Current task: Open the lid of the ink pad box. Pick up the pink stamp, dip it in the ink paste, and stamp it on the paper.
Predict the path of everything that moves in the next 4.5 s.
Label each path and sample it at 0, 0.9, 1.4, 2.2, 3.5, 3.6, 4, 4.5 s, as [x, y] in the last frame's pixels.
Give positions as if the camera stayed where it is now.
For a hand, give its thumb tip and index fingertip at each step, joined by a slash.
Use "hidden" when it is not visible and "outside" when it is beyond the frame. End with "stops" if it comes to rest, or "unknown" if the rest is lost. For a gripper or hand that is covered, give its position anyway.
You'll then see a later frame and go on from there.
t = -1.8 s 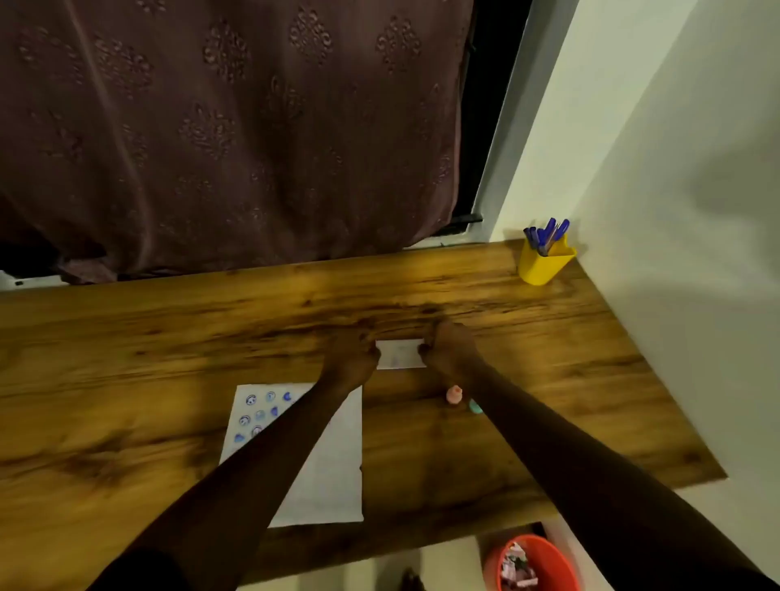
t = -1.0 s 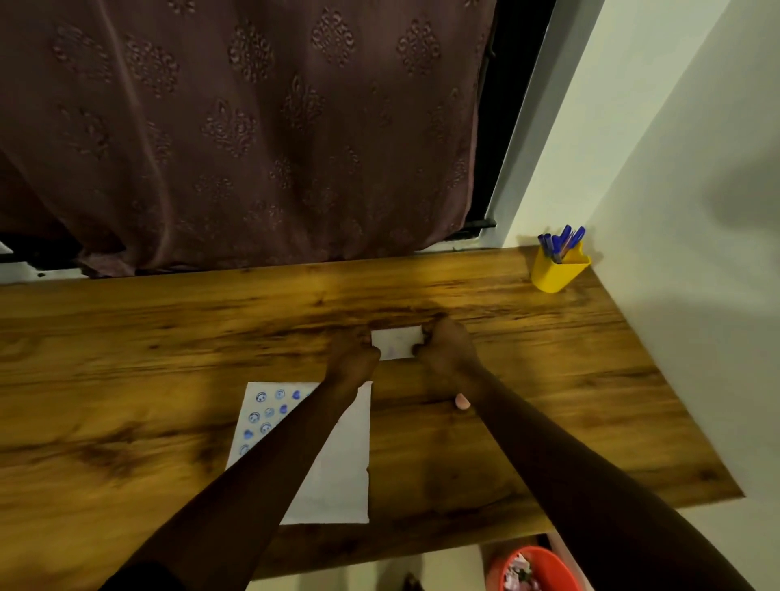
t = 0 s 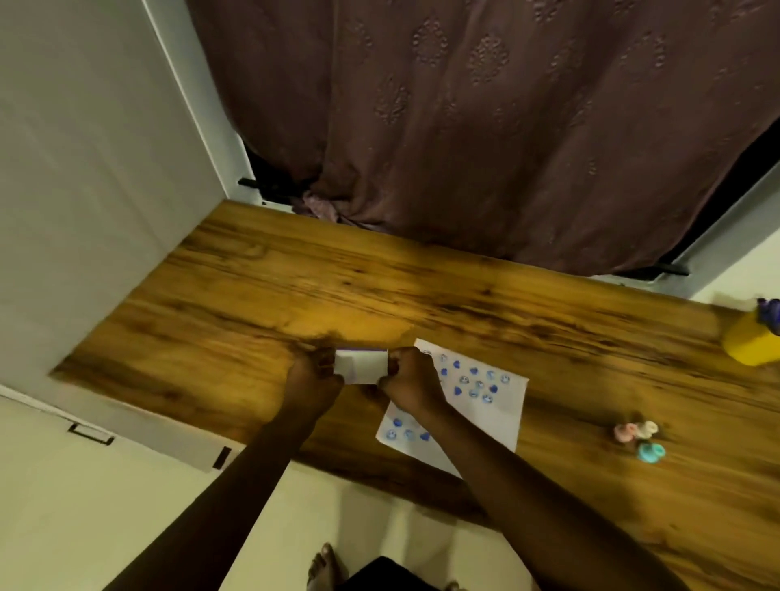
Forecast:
ink pad box with white lid: [361, 366] [355, 384] [355, 383] [349, 372] stops
left hand: [339, 382]/[338, 358] [340, 407]/[344, 372] [339, 393]/[346, 372] [339, 342]/[349, 339] [405, 348]/[414, 340] [435, 359]/[443, 353] [535, 413]/[546, 405] [566, 430]/[569, 418]
right hand: [378, 381]/[385, 356] [380, 398]/[377, 381] [371, 400]/[375, 381] [369, 394]/[379, 381] [432, 376]/[434, 365] [462, 381]/[461, 369] [596, 416]/[592, 411] [632, 432]/[626, 416]

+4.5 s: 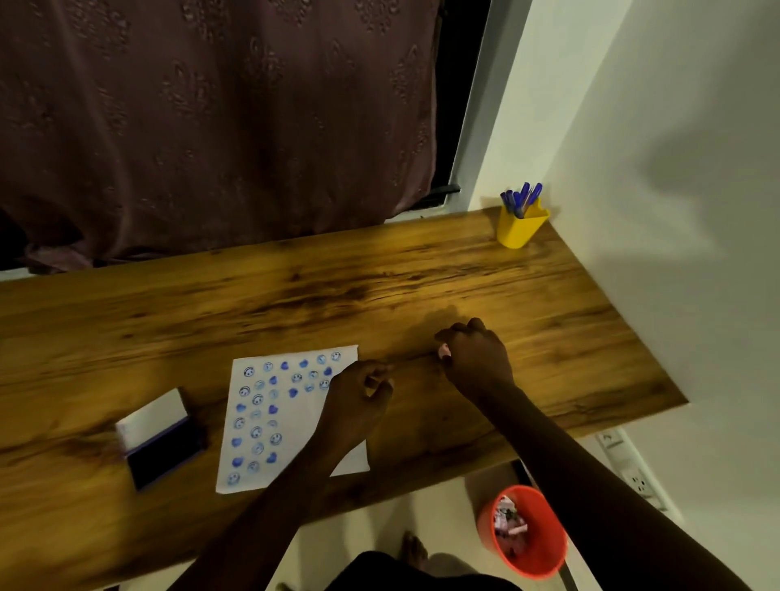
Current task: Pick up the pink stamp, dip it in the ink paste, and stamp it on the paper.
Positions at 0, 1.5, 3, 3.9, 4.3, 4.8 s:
pink stamp: [444, 352] [217, 393] [140, 446] [287, 401] [290, 401] [283, 378]
left hand: [390, 380]/[391, 367] [139, 415]/[144, 403] [84, 478]/[85, 460] [184, 441]/[164, 427] [177, 442]/[163, 426] [187, 435]/[169, 420]
right hand: [444, 351]/[439, 339] [215, 401]/[211, 387] [138, 442]/[136, 436] [280, 407]/[283, 396] [282, 409]/[284, 392] [278, 382]/[286, 373]

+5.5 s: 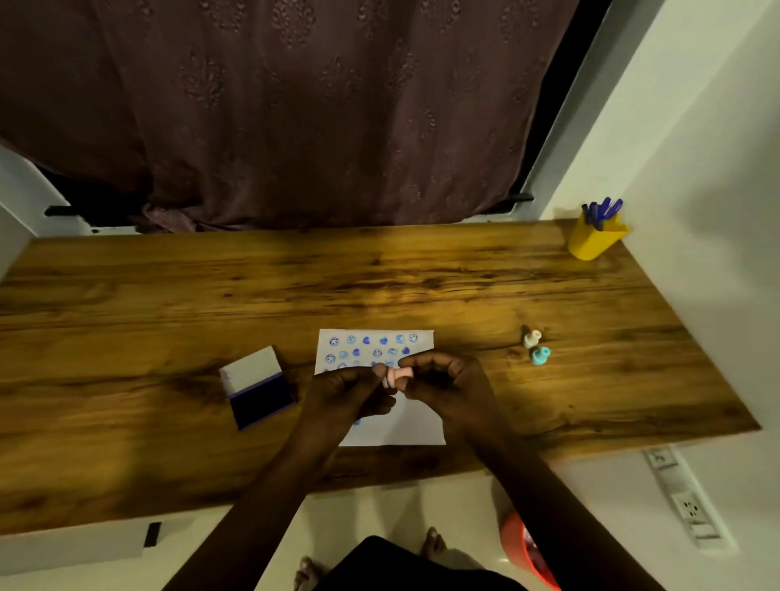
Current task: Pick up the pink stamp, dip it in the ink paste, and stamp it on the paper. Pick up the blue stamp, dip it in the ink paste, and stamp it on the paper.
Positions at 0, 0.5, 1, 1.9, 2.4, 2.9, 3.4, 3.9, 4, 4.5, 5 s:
pink stamp: [399, 377] [424, 389] [496, 388] [553, 399] stops
blue stamp: [540, 356] [540, 356] [540, 356] [540, 356] [543, 352] [501, 350] [429, 365] [365, 361] [339, 366] [265, 389] [268, 391]
left hand: [381, 366]/[380, 355] [416, 376]/[421, 381] [445, 375]/[450, 380] [464, 383]/[472, 385] [461, 379]/[468, 381] [458, 370]/[466, 355] [423, 370]/[424, 346] [310, 374]/[311, 361] [275, 378]/[276, 368] [184, 413]/[195, 406] [188, 411]/[197, 404]
right hand: [397, 380]/[399, 363] [432, 384]/[428, 378] [496, 386]/[497, 389] [545, 395]/[550, 379] [539, 353]/[547, 351] [510, 339]/[511, 346] [439, 355]/[435, 358] [367, 367]/[364, 349] [341, 372]/[339, 354] [263, 387]/[262, 380] [268, 391]/[262, 377]

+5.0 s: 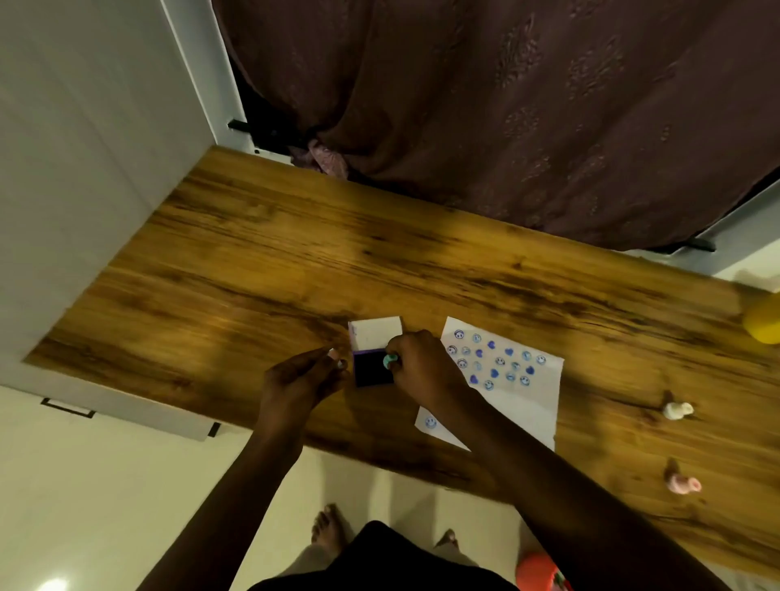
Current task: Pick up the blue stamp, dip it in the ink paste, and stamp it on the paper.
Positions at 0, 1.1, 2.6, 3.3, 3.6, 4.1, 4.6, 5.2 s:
blue stamp: [390, 361] [524, 386] [566, 384] [584, 444] [602, 457] [621, 455] [658, 474] [652, 483]
left hand: [331, 358]/[337, 354] [418, 376]/[423, 365] [496, 388]/[492, 374] [578, 435]/[577, 437] [600, 448]/[598, 443] [599, 445]/[606, 449] [590, 441]/[588, 441] [595, 444]/[595, 443]
right hand: [393, 362]/[388, 346] [523, 387]/[528, 377] [570, 393]/[571, 373] [588, 454]/[590, 432] [612, 464]/[607, 445] [632, 465]/[635, 448] [661, 478]/[662, 456] [654, 482]/[661, 454]

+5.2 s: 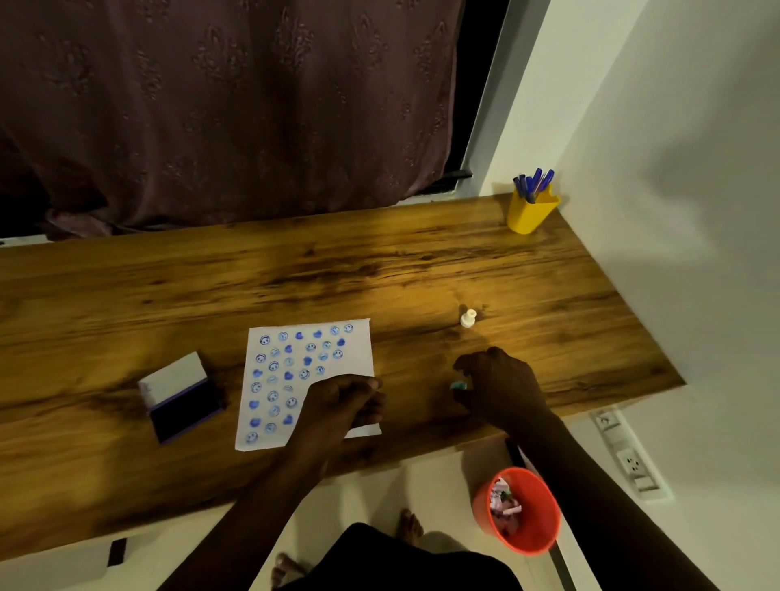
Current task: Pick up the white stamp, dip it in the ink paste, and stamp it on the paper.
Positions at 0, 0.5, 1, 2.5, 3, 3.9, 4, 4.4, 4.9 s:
white stamp: [468, 318] [468, 316] [415, 332] [219, 390] [179, 405] [176, 397] [193, 390] [331, 358] [332, 363]
left hand: [374, 384]/[379, 383] [368, 384]/[373, 385] [354, 378]/[356, 376] [175, 440]/[184, 427] [103, 462]/[125, 451] [136, 437]/[147, 428] [144, 436]/[156, 423] [206, 419]/[206, 408] [230, 411]/[230, 404]
right hand: [451, 387]/[454, 361] [466, 318]/[467, 294] [422, 329]/[417, 316] [215, 400]/[215, 385] [176, 401]/[166, 393] [178, 397]/[172, 384] [189, 393]/[189, 374] [330, 359]/[329, 348] [330, 362]/[329, 351]

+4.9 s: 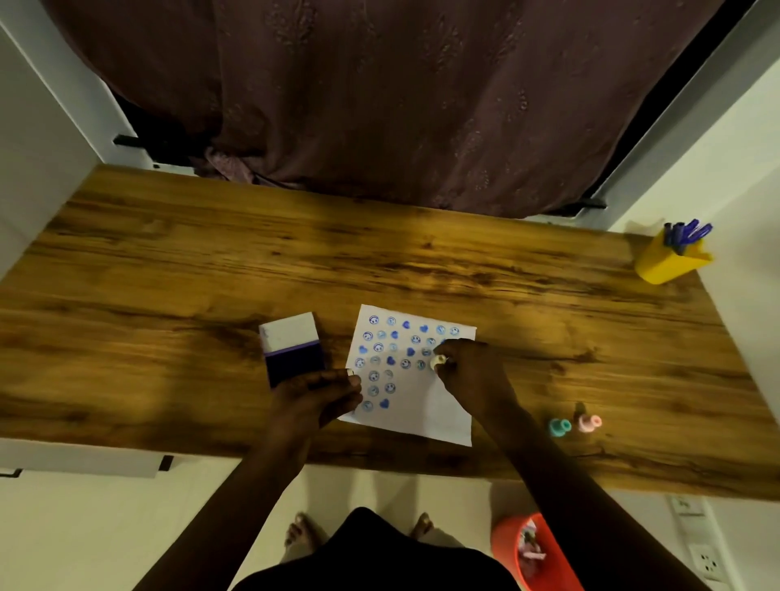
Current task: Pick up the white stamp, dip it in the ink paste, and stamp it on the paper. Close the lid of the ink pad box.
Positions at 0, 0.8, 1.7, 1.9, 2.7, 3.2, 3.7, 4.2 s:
white stamp: [438, 362] [442, 352] [463, 391] [468, 396] [520, 391] [567, 401] stops
left hand: [357, 384]/[352, 375] [372, 383]/[371, 375] [459, 401]/[457, 385] [468, 404]/[463, 387] [497, 424]/[485, 400] [487, 421]/[484, 406] [481, 415]/[481, 401] [376, 383]/[376, 373]
right hand: [436, 361]/[435, 349] [438, 357]/[439, 346] [474, 400]/[472, 380] [481, 405]/[478, 384] [530, 404]/[529, 382] [574, 408]/[567, 394] [578, 410]/[559, 379] [460, 363]/[449, 340]

